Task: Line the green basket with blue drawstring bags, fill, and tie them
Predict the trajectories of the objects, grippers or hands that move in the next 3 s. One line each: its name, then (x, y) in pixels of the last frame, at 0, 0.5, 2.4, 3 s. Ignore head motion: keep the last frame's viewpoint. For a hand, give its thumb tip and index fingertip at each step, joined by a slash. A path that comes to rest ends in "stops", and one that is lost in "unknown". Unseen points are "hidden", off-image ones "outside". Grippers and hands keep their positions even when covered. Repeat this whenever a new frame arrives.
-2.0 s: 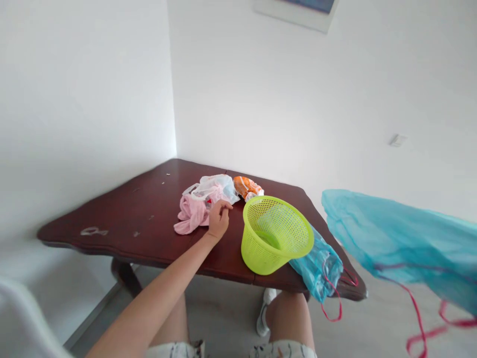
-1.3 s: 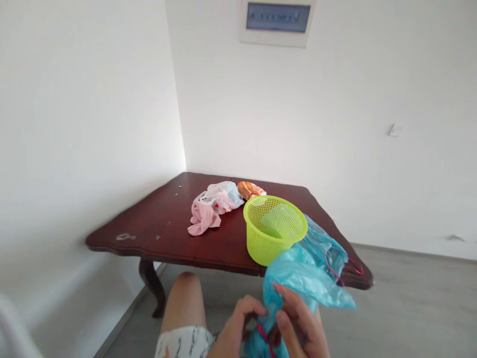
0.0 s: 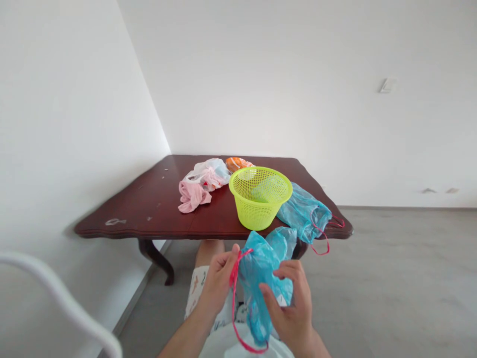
blue drawstring bag: (262, 278) (267, 285) (239, 287) (260, 275)
left hand: (240, 247)/(234, 278) (265, 302)/(264, 266) unknown
right hand: (261, 282)/(271, 273) (268, 268)/(265, 278) (267, 293)/(266, 284) (303, 254)/(301, 254)

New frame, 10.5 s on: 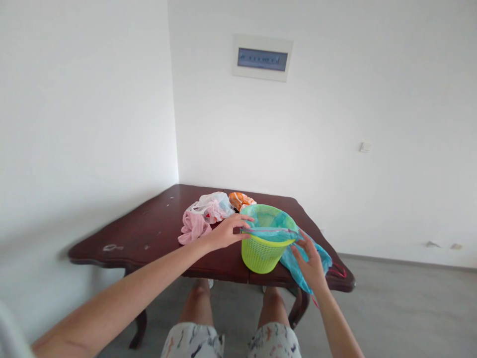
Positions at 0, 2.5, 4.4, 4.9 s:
blue drawstring bag: (268, 227) (253, 223) (262, 210) (262, 210)
white and orange plastic shopping bag: (214, 207) (214, 207) (239, 148) (261, 190)
left hand: (250, 237)/(250, 233) (257, 207)/(254, 206) (217, 153)/(216, 148) (246, 190)/(243, 181)
right hand: (293, 246)/(298, 231) (274, 204)/(271, 208) (282, 240)/(280, 245) (281, 239)/(280, 245)

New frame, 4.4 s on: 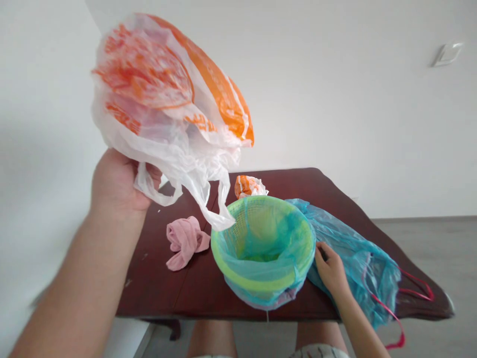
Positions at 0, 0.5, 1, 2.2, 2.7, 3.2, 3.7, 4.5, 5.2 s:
blue drawstring bag: (263, 254) (263, 254) (263, 254) (263, 254) (263, 254) (260, 266) (254, 268) (260, 251) (260, 230)
white and orange plastic shopping bag: (171, 104) (261, 201) (271, 237) hidden (266, 246) stops
left hand: (146, 132)/(143, 121) (227, 202)/(222, 182) (261, 258)/(243, 263) unknown
right hand: (312, 247)/(308, 250) (311, 247)/(309, 251) (310, 247)/(308, 252) (310, 249)/(307, 252) (338, 281)/(334, 276) (309, 278)/(302, 277) (324, 274)/(325, 289) (326, 238)/(328, 239) (327, 197)/(324, 187)

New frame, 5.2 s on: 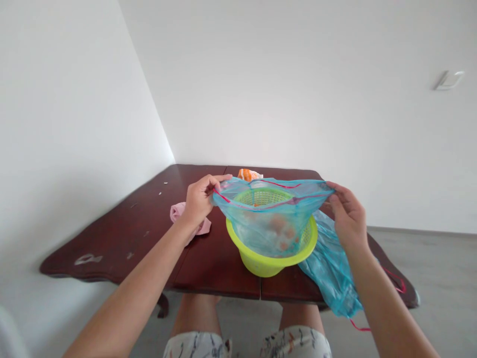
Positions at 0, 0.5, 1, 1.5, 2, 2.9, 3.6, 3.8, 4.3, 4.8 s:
blue drawstring bag: (272, 212) (273, 218) (266, 218) (266, 223) (268, 223) (268, 265) (259, 237) (259, 245) (265, 249) (267, 261)
left hand: (228, 190)/(217, 194) (198, 194)/(213, 199) (213, 218)/(200, 239) (198, 200)/(198, 209) (207, 152)/(213, 150) unknown
right hand: (328, 194)/(326, 185) (331, 207)/(333, 195) (284, 206)/(281, 201) (293, 188)/(299, 196) (325, 144)/(333, 170) (264, 198)/(267, 188) (267, 208)/(285, 230) (277, 214)/(273, 216) (257, 190)/(254, 198) (274, 187)/(259, 209)

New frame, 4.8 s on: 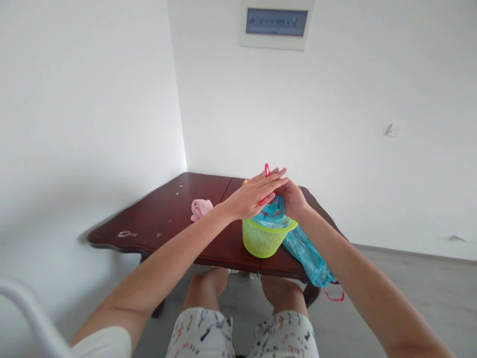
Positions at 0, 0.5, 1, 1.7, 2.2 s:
left hand: (274, 196)/(293, 181) (263, 177)/(284, 179) (259, 218)/(262, 234) (264, 203)/(262, 205) (267, 212)/(266, 202)
right hand: (275, 175)/(266, 189) (269, 178)/(267, 184) (280, 180)/(284, 192) (267, 206)/(267, 197) (268, 201)/(269, 206)

